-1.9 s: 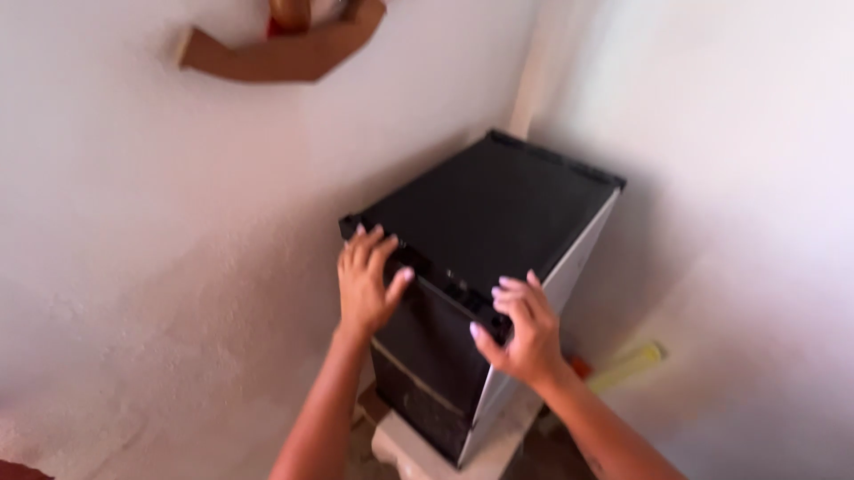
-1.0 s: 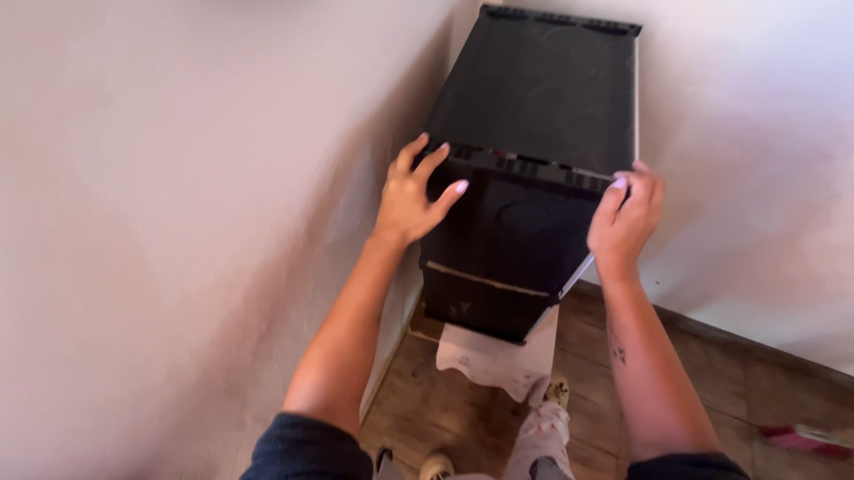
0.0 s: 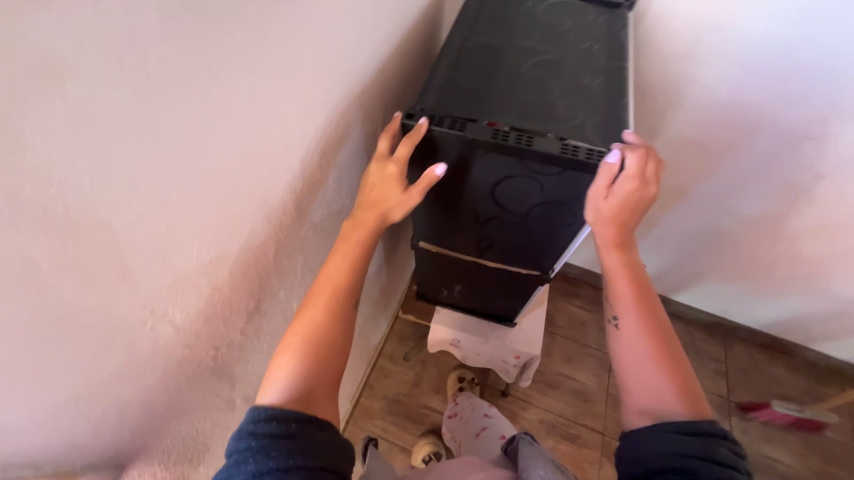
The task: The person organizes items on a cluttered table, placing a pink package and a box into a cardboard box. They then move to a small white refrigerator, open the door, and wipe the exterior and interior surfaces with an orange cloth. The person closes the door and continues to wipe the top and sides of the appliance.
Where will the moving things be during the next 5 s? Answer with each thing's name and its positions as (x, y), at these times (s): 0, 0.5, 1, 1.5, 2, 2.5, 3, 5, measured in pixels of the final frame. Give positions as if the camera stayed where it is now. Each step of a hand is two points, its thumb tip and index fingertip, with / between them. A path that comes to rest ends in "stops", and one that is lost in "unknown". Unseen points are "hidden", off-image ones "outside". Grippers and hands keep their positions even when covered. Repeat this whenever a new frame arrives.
orange cloth: hidden hidden outside outside outside outside outside (408, 344)
black cabinet with white doors: (514, 153) (502, 158) (519, 187) stops
left hand: (441, 168)/(424, 119) (483, 194)/(482, 138) (684, 294)/(694, 269) outside outside outside outside (406, 364)/(406, 360)
right hand: (617, 152)/(614, 152) (612, 166)/(613, 144) (729, 297)/(748, 277) outside outside outside outside (430, 351)/(423, 339)

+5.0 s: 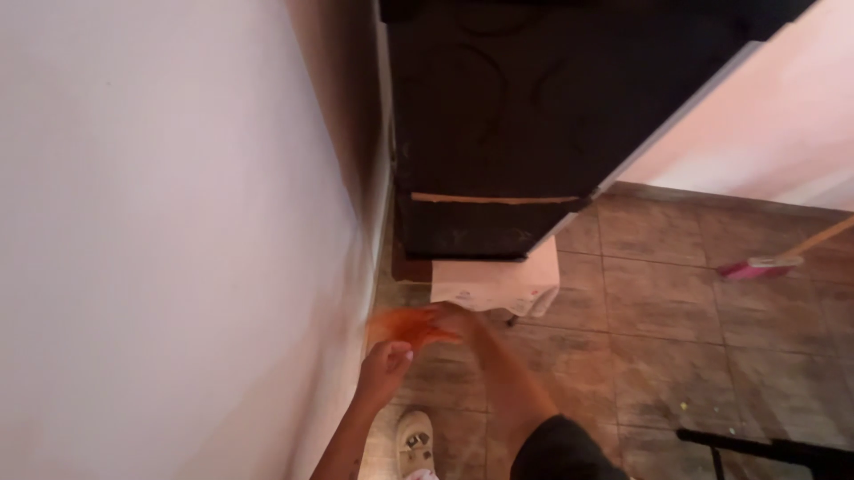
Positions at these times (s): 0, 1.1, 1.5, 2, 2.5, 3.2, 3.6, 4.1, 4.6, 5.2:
orange cloth: (407, 327) (401, 271) (403, 269) (378, 217) (381, 189) (382, 267) (369, 189) (368, 196) (378, 286) (749, 189)
left hand: (410, 351)/(409, 344) (395, 342)/(395, 339) (391, 347)/(395, 339) (391, 328)/(398, 325) (382, 300)/(398, 306) (369, 213)/(363, 208) (387, 180)/(370, 169) (382, 187)/(377, 201) (382, 234)/(378, 232) (459, 163)/(444, 153)
right hand: (431, 323)/(418, 310) (411, 289)/(411, 269) (425, 281)/(428, 262) (398, 235)/(388, 209) (439, 237)/(436, 206) (403, 284)/(407, 237) (458, 303)/(456, 270) (498, 294)/(492, 271) (493, 291)/(492, 268) (678, 190)/(695, 179)

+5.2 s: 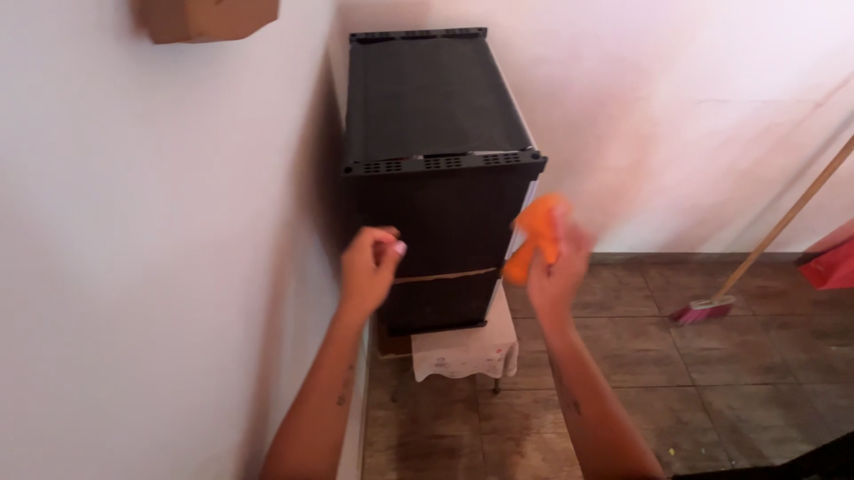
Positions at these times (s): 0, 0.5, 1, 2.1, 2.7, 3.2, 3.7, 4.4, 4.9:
orange cloth: (535, 237) (473, 271) (400, 271) (476, 308) (442, 310) (467, 337) (617, 345) (484, 313) (528, 297)
left hand: (404, 247)/(394, 242) (364, 185)/(369, 170) (372, 187)/(378, 171) (386, 184)/(376, 173) (390, 185)/(379, 169) (395, 191)/(374, 172) (383, 181)/(378, 158) (405, 195)/(404, 149) (425, 188)/(417, 151)
right hand: (537, 244)/(543, 237) (477, 279)/(474, 270) (412, 275)/(403, 260) (473, 308)/(462, 308) (389, 330)/(394, 329) (435, 314)/(431, 302) (591, 347)/(589, 344) (509, 305)/(516, 302) (550, 292)/(551, 294)

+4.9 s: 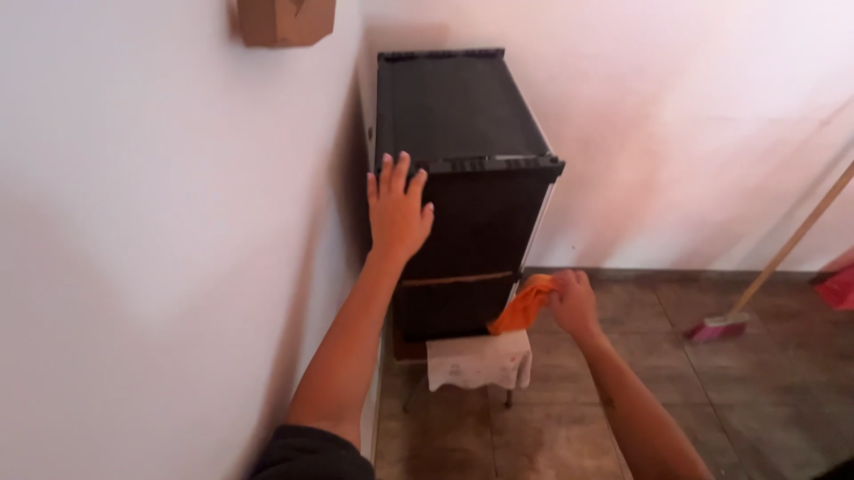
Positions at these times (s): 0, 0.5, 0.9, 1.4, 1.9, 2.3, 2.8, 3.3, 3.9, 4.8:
orange cloth: (524, 304) (547, 277) (579, 238) (614, 186) (580, 143) (556, 94) (508, 83) (530, 103) (520, 109) (484, 176)
black cabinet with white doors: (456, 189) (456, 189) (456, 189) (456, 189) (456, 189) (456, 189) (456, 189) (467, 192) (448, 200) (459, 209)
left hand: (429, 202)/(423, 170) (504, 201)/(501, 179) (559, 160)/(549, 150) (551, 150)/(548, 133) (581, 149)/(576, 118) (553, 120)/(549, 95) (533, 138)/(537, 98) (536, 127)/(528, 120) (531, 128)/(524, 134) (538, 135)/(534, 136)
right hand: (544, 299)/(545, 301) (572, 278)/(573, 268) (600, 222)/(595, 220) (642, 185)/(629, 164) (603, 152)/(594, 140) (576, 87)/(557, 92) (520, 80)/(506, 80) (534, 104)/(520, 95) (532, 114)/(510, 113) (476, 167)/(477, 175)

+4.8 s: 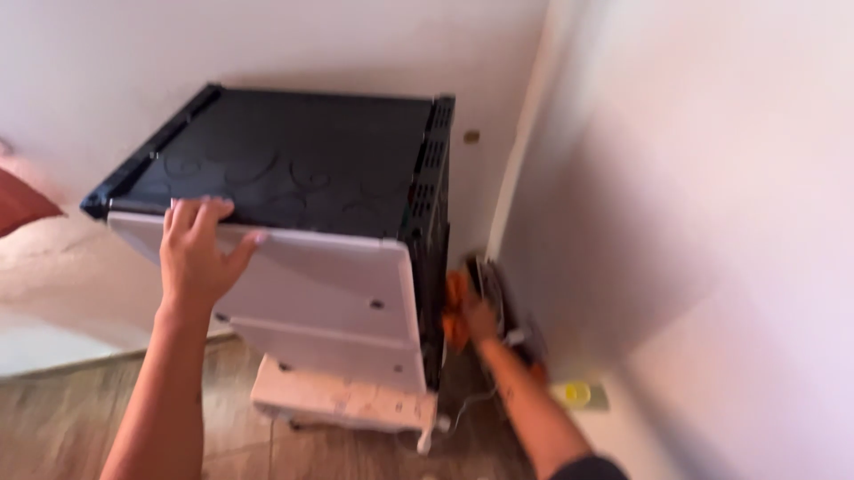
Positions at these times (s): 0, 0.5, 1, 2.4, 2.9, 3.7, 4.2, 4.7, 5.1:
orange cloth: (456, 309) (473, 155) (486, 226) (485, 391) (451, 319) (453, 360) (469, 431) (484, 409) (472, 400)
black cabinet with white doors: (307, 240) (322, 238) (343, 214) (385, 230) (386, 196) (373, 217) (337, 307) (294, 378) (294, 378)
left hand: (262, 233)/(227, 211) (406, 247)/(387, 217) (432, 239)/(394, 217) (438, 237)/(398, 212) (432, 253)/(386, 229) (419, 263)/(375, 238) (413, 269)/(371, 226) (397, 450)/(390, 433) (399, 458)/(392, 444)
right hand: (460, 292)/(460, 301) (479, 150)/(499, 134) (498, 220)/(485, 208) (471, 372)/(473, 376) (461, 290)/(464, 280) (445, 368)/(455, 366) (460, 426)/(463, 427) (474, 402)/(469, 392) (437, 367)/(405, 336)

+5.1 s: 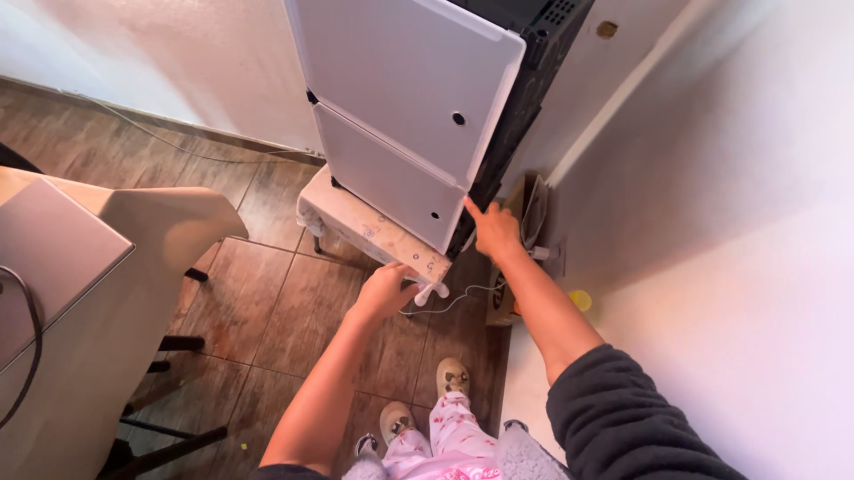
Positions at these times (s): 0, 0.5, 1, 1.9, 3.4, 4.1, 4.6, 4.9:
orange cloth: (493, 284) (486, 265) (478, 244) (420, 238) (431, 140) outside outside outside
black cabinet with white doors: (424, 107) (424, 107) (424, 107) (424, 107) (424, 107) outside (439, 28) (469, 12)
left hand: (420, 288)/(418, 276) (404, 288)/(400, 276) (404, 286)/(400, 273) (387, 270)/(380, 250) (375, 119)/(373, 100) (476, 31)/(463, 4) (473, 44)/outside (482, 49)/(450, 1)
right hand: (481, 237)/(465, 199) (479, 227)/(465, 193) (482, 243)/(473, 212) (421, 239)/(435, 213) (468, 86)/(451, 93) outside (551, 62)/(549, 53) (569, 19)/(571, 16)

